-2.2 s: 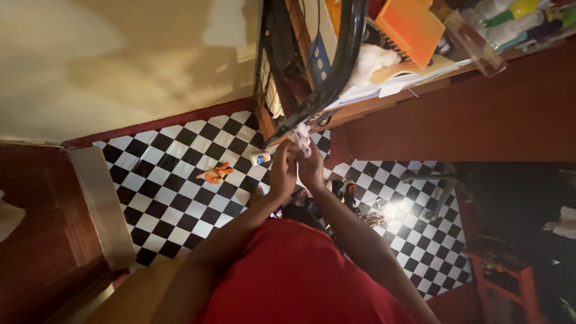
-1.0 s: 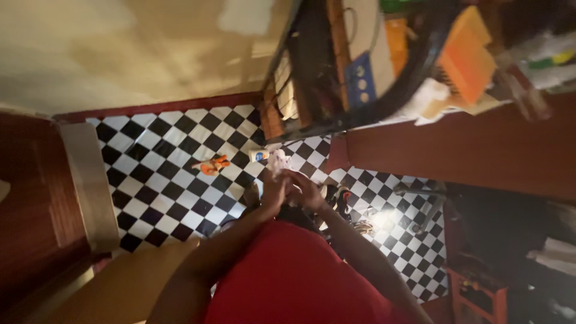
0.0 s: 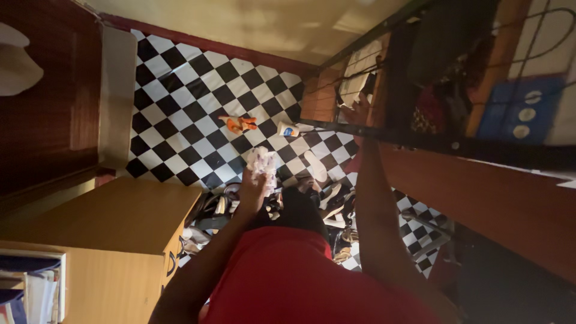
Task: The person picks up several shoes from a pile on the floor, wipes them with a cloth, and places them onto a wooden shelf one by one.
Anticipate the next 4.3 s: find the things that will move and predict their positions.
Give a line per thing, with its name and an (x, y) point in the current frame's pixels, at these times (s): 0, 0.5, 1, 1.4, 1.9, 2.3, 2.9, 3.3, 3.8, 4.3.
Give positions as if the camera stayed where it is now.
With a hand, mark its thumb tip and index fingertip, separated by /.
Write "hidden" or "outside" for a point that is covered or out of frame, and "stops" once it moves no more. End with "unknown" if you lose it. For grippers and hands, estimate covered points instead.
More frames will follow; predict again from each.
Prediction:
white floral cloth: (262, 167) (273, 168) (310, 172) (355, 185) (354, 172) (350, 166) (356, 158) (358, 165) (369, 178) (413, 180)
cream purse: (360, 75) (359, 80) (364, 165) (384, 169) (390, 127) (401, 87) stops
red patterned pouch: (436, 106) (436, 106) (436, 106) (436, 106) (436, 106) (436, 106) (436, 106) (473, 162) (484, 166) (464, 155)
left hand: (264, 174)/(257, 158) (275, 176)/(268, 164) (305, 179)/(302, 155) (345, 193)/(361, 164) (349, 182)/(359, 152) (345, 179)/(353, 147) (350, 172)/(359, 141) (354, 177)/(363, 148) (361, 187)/(374, 160) (402, 190)/(418, 171)
right hand: (351, 107)/(353, 106) (357, 107)/(358, 107) (360, 192)/(359, 194) (367, 206)/(366, 209) (384, 169)/(386, 164) (393, 148)/(401, 134) (402, 156)/(400, 148) (461, 156)/(460, 145) (446, 149)/(501, 147) (483, 152)/(494, 148)

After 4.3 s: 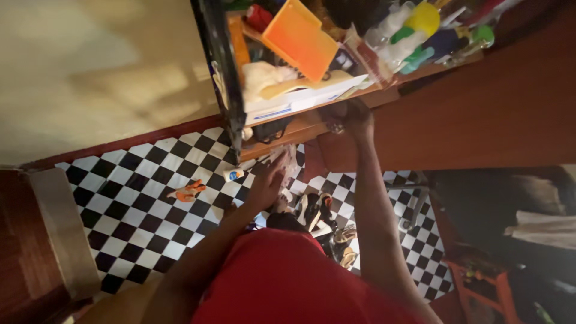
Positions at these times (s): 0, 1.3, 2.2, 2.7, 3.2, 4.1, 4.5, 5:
white floral cloth: (285, 161) (315, 158) (297, 169) (291, 162) (286, 151) (297, 139) (275, 121) (231, 100)
red patterned pouch: (335, 120) (338, 167) (326, 163) (329, 160) (298, 130) (272, 125) stops
left hand: (283, 173)/(284, 152) (333, 162)/(334, 156) (323, 167)/(321, 163) (320, 158)/(319, 156) (289, 156)/(288, 153) (285, 153)/(282, 141) (276, 165)/(254, 141) (270, 168)/(256, 129)
right hand: (347, 110)/(352, 103) (345, 162)/(342, 154) (334, 158)/(333, 158) (334, 173)/(329, 143) (310, 108)/(312, 116) (303, 162)/(302, 133) (280, 116)/(281, 105) (272, 127)/(276, 116)

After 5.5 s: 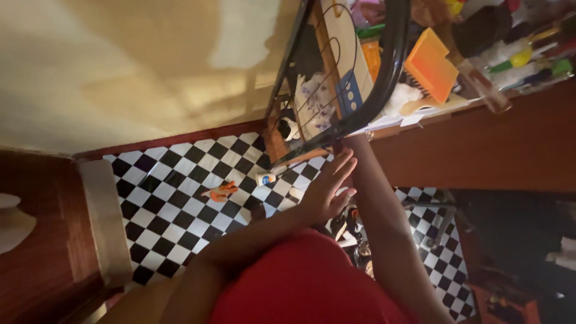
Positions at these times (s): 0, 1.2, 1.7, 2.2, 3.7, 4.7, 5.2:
white floral cloth: (315, 103) (329, 137) stops
left hand: (353, 189)/(350, 157) (277, 172)/(280, 168) (345, 193)/(348, 193) (406, 230)/(411, 233) (311, 242)/(311, 242) (309, 245)/(312, 244) (302, 237)/(303, 233)
right hand: (334, 111)/(336, 111) (388, 211)/(384, 204) (450, 253)/(447, 246) outside/(411, 320) (329, 255)/(332, 257) (309, 247)/(314, 243) (306, 268)/(312, 271)

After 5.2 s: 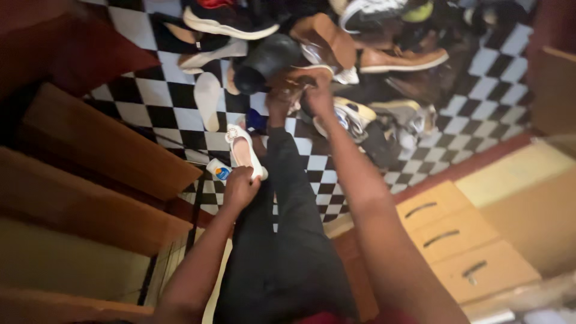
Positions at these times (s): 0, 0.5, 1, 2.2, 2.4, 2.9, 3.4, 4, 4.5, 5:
white heeled shoe: (243, 151) (230, 148) (196, 200) outside outside hidden hidden hidden hidden hidden
white heeled shoe: (343, 76) (310, 55) (244, 171) outside outside outside outside outside hidden hidden
left hand: (259, 177)/(252, 177) (242, 178)/(237, 172) (214, 244)/(208, 236) outside outside outside outside outside outside outside
right hand: (310, 83)/(312, 69) (310, 56)/(303, 56) (281, 178)/(275, 169) outside outside outside outside outside outside outside

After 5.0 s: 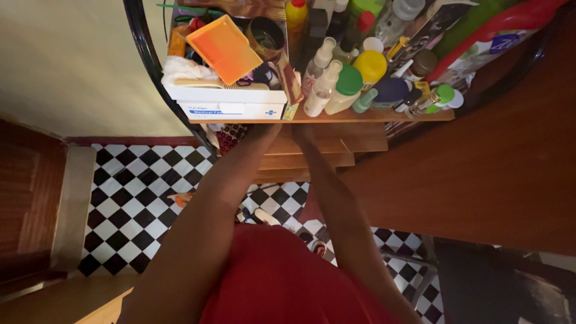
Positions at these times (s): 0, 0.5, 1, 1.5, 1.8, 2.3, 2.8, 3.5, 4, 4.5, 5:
tan block-heel sandal: (260, 307) (260, 307) (260, 307) (260, 307) (260, 307) (260, 307) (260, 307) (260, 307) (257, 306) (254, 305) (261, 286)
left hand: (294, 88)/(293, 80) (295, 128)/(293, 118) (261, 214)/(265, 210) (217, 228)/(218, 223) (247, 234)/(248, 234) (247, 271)/(251, 268) (253, 253)/(254, 253) (238, 242)/(240, 241) (243, 259)/(246, 258) (250, 273)/(254, 268) (260, 281)/(259, 275)
right hand: (290, 114)/(294, 108) (300, 139)/(301, 135) (286, 236)/(292, 234) (241, 287)/(242, 286) (240, 301)/(241, 298) (268, 295)/(269, 293) (256, 298)/(258, 298) (226, 269)/(229, 269) (249, 301)/(254, 314) (256, 299)/(256, 306) (249, 292)/(261, 293)

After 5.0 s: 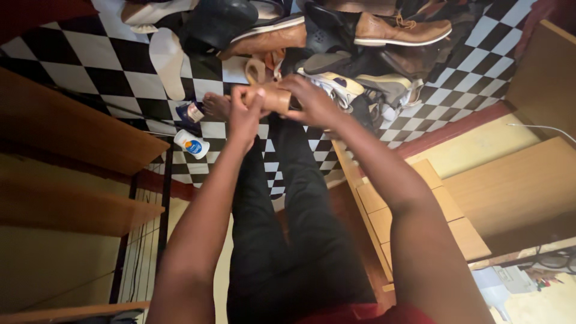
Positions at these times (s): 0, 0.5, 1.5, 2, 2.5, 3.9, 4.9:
tan block-heel sandal: (267, 95) (271, 109) (232, 136) (178, 257) outside hidden hidden
tan block-heel sandal: hidden hidden (342, 21) (241, 169) outside outside hidden
left hand: (260, 94)/(253, 91) (273, 127)/(258, 108) (252, 168)/(245, 152) (227, 270)/(203, 265) outside outside outside
right hand: (288, 117)/(281, 84) (373, 15)/outside (337, 36)/(357, 25) (264, 196)/(275, 171) outside outside outside

